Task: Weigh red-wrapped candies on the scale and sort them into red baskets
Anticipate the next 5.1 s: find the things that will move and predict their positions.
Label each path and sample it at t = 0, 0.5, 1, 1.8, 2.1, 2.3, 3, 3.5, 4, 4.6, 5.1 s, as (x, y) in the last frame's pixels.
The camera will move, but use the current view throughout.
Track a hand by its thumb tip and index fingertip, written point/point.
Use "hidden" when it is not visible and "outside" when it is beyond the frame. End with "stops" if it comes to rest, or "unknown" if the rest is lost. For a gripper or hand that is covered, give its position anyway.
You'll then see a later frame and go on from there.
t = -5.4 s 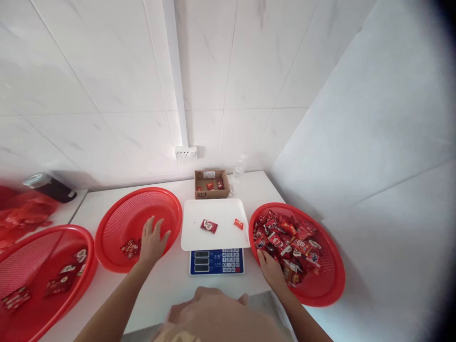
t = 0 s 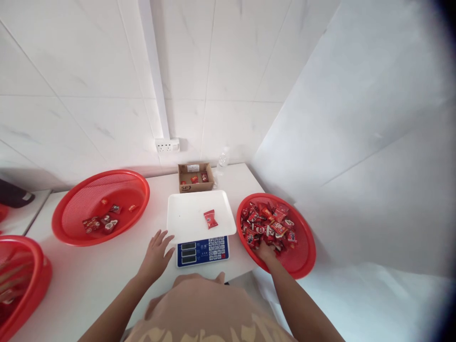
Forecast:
puffy red candy packet: (210, 219) (210, 219) (210, 219) (210, 219) (210, 219) (210, 219) (211, 219) (212, 229) (210, 229) stops
gold and white candy: hidden hidden hidden (202, 230) (207, 226) (205, 227) (201, 216) stops
flat red packet with pale lettering: hidden hidden (196, 223) (171, 235) (162, 242) (162, 245) (169, 247) (170, 248) (188, 253) (212, 214) (212, 214)
small orange-red candy: hidden hidden hidden (168, 247) (158, 256) (157, 260) (164, 262) (165, 264) (170, 261) (177, 259) (177, 259)
left hand: (172, 247)/(174, 238) (170, 248)/(173, 240) (201, 227)/(199, 217) (171, 234)/(168, 235) (161, 243)/(159, 244) (162, 245)/(159, 247) (168, 248)/(167, 246) (169, 250)/(168, 247) (190, 261)/(190, 255) (183, 260)/(182, 253) (182, 258)/(182, 254)
right hand: (250, 247)/(258, 241) (265, 237)/(266, 239) (196, 237)/(198, 227) (196, 225)/(199, 217) (203, 227)/(207, 225) (204, 226)/(206, 224) (212, 235)/(210, 222) (212, 236)/(210, 228) (190, 257)/(188, 257) (217, 221)/(216, 214) (209, 231)/(205, 225)

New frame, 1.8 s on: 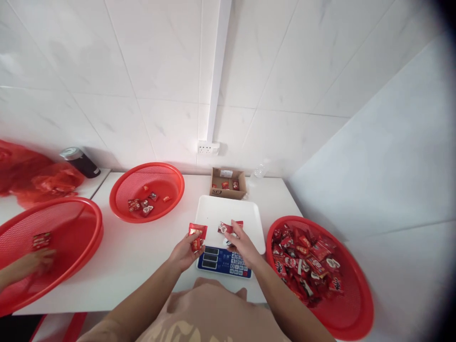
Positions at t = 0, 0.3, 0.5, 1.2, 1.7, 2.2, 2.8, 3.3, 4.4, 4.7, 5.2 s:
puffy red candy packet: (237, 226) (237, 226) (237, 226) (239, 229) (239, 240) stops
gold and white candy: (229, 237) (235, 236) (233, 236) (228, 223) stops
flat red packet with pale lettering: (197, 233) (188, 238) (188, 240) (193, 244) (194, 245) (212, 256) (240, 224) stops
small orange-red candy: (196, 245) (186, 251) (185, 254) (191, 258) (191, 260) (197, 260) (204, 259) (204, 259) (215, 262) (217, 263) (215, 225)
left hand: (199, 232)/(197, 233) (189, 238)/(187, 239) (190, 241)/(187, 242) (195, 245)/(194, 243) (196, 248)/(195, 245) (217, 267)/(216, 260) (210, 263)/(208, 255) (209, 261)/(208, 256) (219, 266)/(213, 266) (216, 261)/(211, 270) (210, 226)/(210, 234)
right hand: (226, 231)/(228, 224) (233, 235)/(235, 235) (233, 235)/(234, 233) (238, 246)/(237, 232) (238, 247)/(237, 238) (217, 263)/(214, 261) (246, 233)/(245, 225) (235, 241)/(231, 233) (218, 260)/(219, 268) (221, 257)/(223, 269) (226, 254)/(225, 257)

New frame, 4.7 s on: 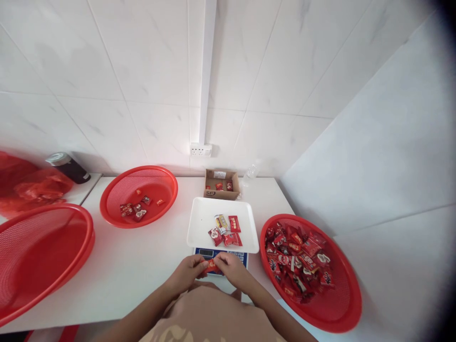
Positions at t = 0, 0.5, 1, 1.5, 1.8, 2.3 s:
small orange-red candy: (211, 264) (208, 226) (213, 219) stops
left hand: (210, 263)/(205, 272) (204, 228)/(204, 236) (214, 242)/(216, 226) (217, 238)/(219, 227) (214, 241)/(215, 223) (176, 202)/(158, 182)
right hand: (214, 259)/(217, 270) (220, 255)/(219, 258) (233, 249)/(229, 237) (232, 242)/(227, 231) (229, 241)/(227, 231) (245, 240)/(247, 228)

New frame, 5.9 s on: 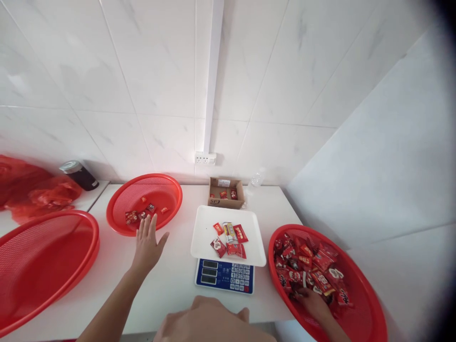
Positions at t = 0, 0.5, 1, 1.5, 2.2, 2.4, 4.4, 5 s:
bunch of red and black candies: (297, 289) (309, 278) (229, 272) (225, 277) (222, 274) (224, 277) (202, 273) (204, 275)
left hand: (166, 231)/(155, 215) (157, 216)/(148, 205) (232, 275)/(230, 271) (223, 273)/(218, 277) (223, 260)/(219, 277) (224, 262)/(218, 277) (203, 259)/(200, 265) (205, 263)/(200, 268)
right hand: (297, 292)/(295, 294) (301, 272)/(301, 273) (228, 279)/(228, 268) (219, 278)/(229, 285) (225, 266)/(232, 286) (225, 269)/(232, 289) (231, 321)/(229, 317) (245, 254)/(241, 241)

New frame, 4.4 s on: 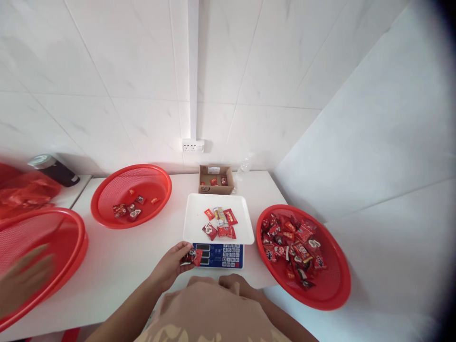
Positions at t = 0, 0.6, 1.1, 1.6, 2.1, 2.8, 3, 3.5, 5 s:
red plastic basket: (37, 264) (37, 264) (37, 264) (37, 264) (128, 217) (142, 219) stops
bunch of red and black candies: (194, 256) (196, 258) (210, 264) (221, 254) (225, 252) (223, 256) (218, 259) (221, 251) hidden
left hand: (194, 243)/(191, 249) (196, 247)/(192, 252) (210, 270)/(207, 263) (166, 229)/(160, 216) (163, 235)/(162, 224) (218, 252)/(221, 260) (202, 238)/(206, 242) (132, 184)/(91, 163) (177, 224)/(173, 212)
right hand: (224, 294)/(222, 291) (234, 235)/(231, 223) (208, 275)/(199, 254) (217, 259)/(213, 252) (220, 256)/(218, 248) (217, 263)/(215, 258) (215, 267)/(213, 261) (218, 258)/(214, 252) (226, 236)/(227, 231)

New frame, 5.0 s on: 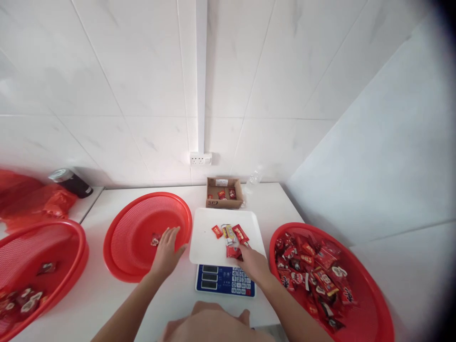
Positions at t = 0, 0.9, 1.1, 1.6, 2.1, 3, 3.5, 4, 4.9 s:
puffy red candy packet: (234, 252) (171, 236) (171, 242) stops
gold and white candy: (229, 234) (229, 234) (229, 234) (229, 234) (226, 232) (214, 248) (181, 237) (144, 232) (144, 232)
flat red packet with pale lettering: (240, 234) (240, 234) (240, 234) (240, 234) (235, 232) (208, 247) (186, 247) (144, 220) (144, 220)
small orange-red candy: (217, 231) (217, 231) (217, 231) (218, 229) (218, 228) hidden hidden (156, 213) (156, 213)
small dark red candy: (247, 246) (247, 244) (247, 247) (251, 246) (239, 232) (223, 252) (222, 252) (267, 240) hidden
left hand: (184, 242)/(179, 229) (168, 236)/(172, 236) (190, 241)/(194, 239) (217, 235)/(222, 231) (222, 228)/(222, 229) (217, 242)/(219, 245) (195, 245)/(193, 238) (153, 230)/(151, 227) (178, 241)/(178, 242)
right hand: (236, 258)/(237, 251) (248, 248)/(246, 243) (246, 248)/(246, 245) (249, 250)/(248, 248) (232, 231)/(233, 229) (217, 255)/(212, 237) (213, 259)/(209, 242) (259, 236)/(257, 231) unknown

